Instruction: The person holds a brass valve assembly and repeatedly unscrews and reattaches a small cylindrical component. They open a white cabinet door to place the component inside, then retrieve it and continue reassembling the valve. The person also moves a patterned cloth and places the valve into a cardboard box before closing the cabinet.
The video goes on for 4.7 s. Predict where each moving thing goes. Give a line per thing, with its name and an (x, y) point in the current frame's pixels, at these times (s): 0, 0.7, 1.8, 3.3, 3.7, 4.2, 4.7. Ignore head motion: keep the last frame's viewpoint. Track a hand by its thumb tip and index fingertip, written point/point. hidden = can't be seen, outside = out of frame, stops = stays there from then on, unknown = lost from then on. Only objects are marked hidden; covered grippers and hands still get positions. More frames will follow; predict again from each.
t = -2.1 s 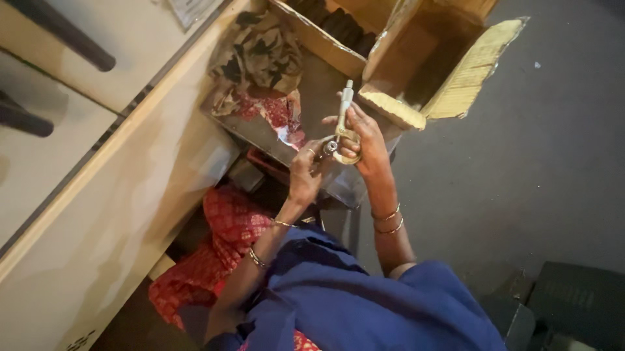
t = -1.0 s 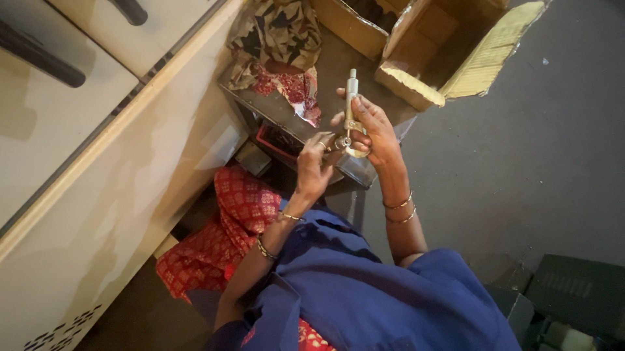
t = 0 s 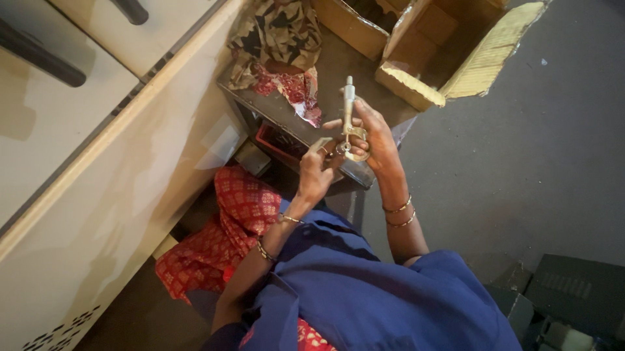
right hand: (362, 103)/(344, 94) (390, 98)/(342, 96) (382, 100)/(339, 95) (365, 98)/(336, 99) (381, 96)/(336, 96) (352, 104)/(330, 98) (367, 101)/(336, 94)

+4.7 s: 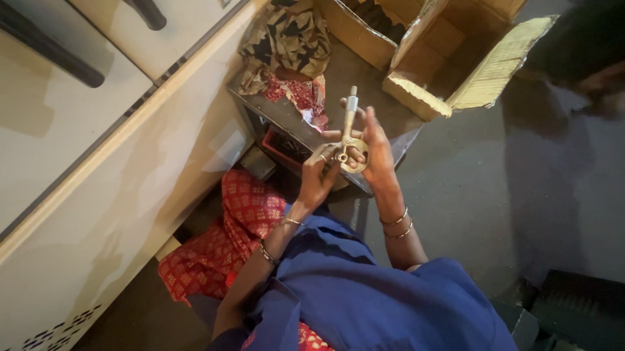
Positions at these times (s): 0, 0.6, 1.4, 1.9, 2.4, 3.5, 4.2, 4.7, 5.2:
right hand: (374, 109)/(344, 102) (386, 109)/(337, 105) (382, 109)/(337, 101) (381, 102)/(340, 107) (372, 105)/(341, 109) (346, 109)/(331, 117) (351, 109)/(331, 103) stops

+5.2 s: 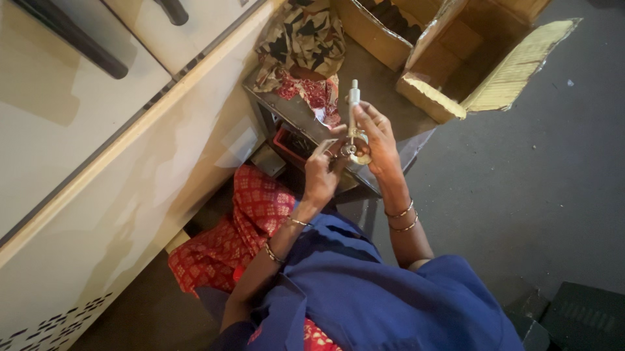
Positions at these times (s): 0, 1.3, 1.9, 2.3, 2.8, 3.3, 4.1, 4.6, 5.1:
right hand: (359, 107)/(347, 100) (358, 107)/(350, 101) (377, 105)/(346, 95) (366, 109)/(347, 97) (367, 109)/(349, 97) (361, 109)/(351, 99) (367, 109)/(349, 100) (381, 106)/(355, 105) (362, 109)/(345, 105)

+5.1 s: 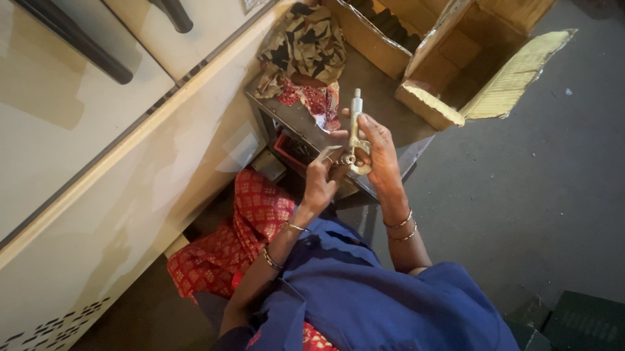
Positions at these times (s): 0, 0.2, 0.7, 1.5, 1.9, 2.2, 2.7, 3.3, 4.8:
right hand: (361, 116)/(344, 112) (367, 115)/(347, 108) (359, 115)/(348, 103) (359, 111)/(345, 101) (357, 112)/(342, 103) (357, 115)/(346, 100) (385, 109)/(349, 101) (369, 116)/(352, 104) (362, 117)/(349, 108)

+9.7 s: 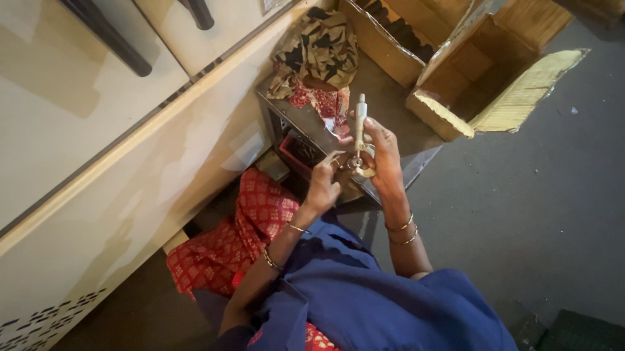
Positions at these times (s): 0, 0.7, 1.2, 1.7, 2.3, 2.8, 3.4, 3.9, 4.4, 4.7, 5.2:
left hand: (349, 172)/(357, 152) (352, 172)/(357, 151) (350, 174)/(353, 153) (345, 177)/(352, 153) (340, 181)/(351, 153) (337, 183)/(354, 156) (339, 180)/(355, 157) (342, 178)/(354, 154) (339, 180)/(356, 153) (352, 171)/(360, 152) (360, 169)/(362, 153)
right hand: (368, 119)/(350, 115) (388, 126)/(351, 115) (393, 122)/(351, 113) (398, 121)/(351, 116) (386, 120)/(352, 115) (384, 122)/(351, 117) (384, 119)/(351, 116) (386, 117)/(350, 115) (389, 119)/(354, 117) (362, 125)/(353, 117) (378, 120)/(363, 114)

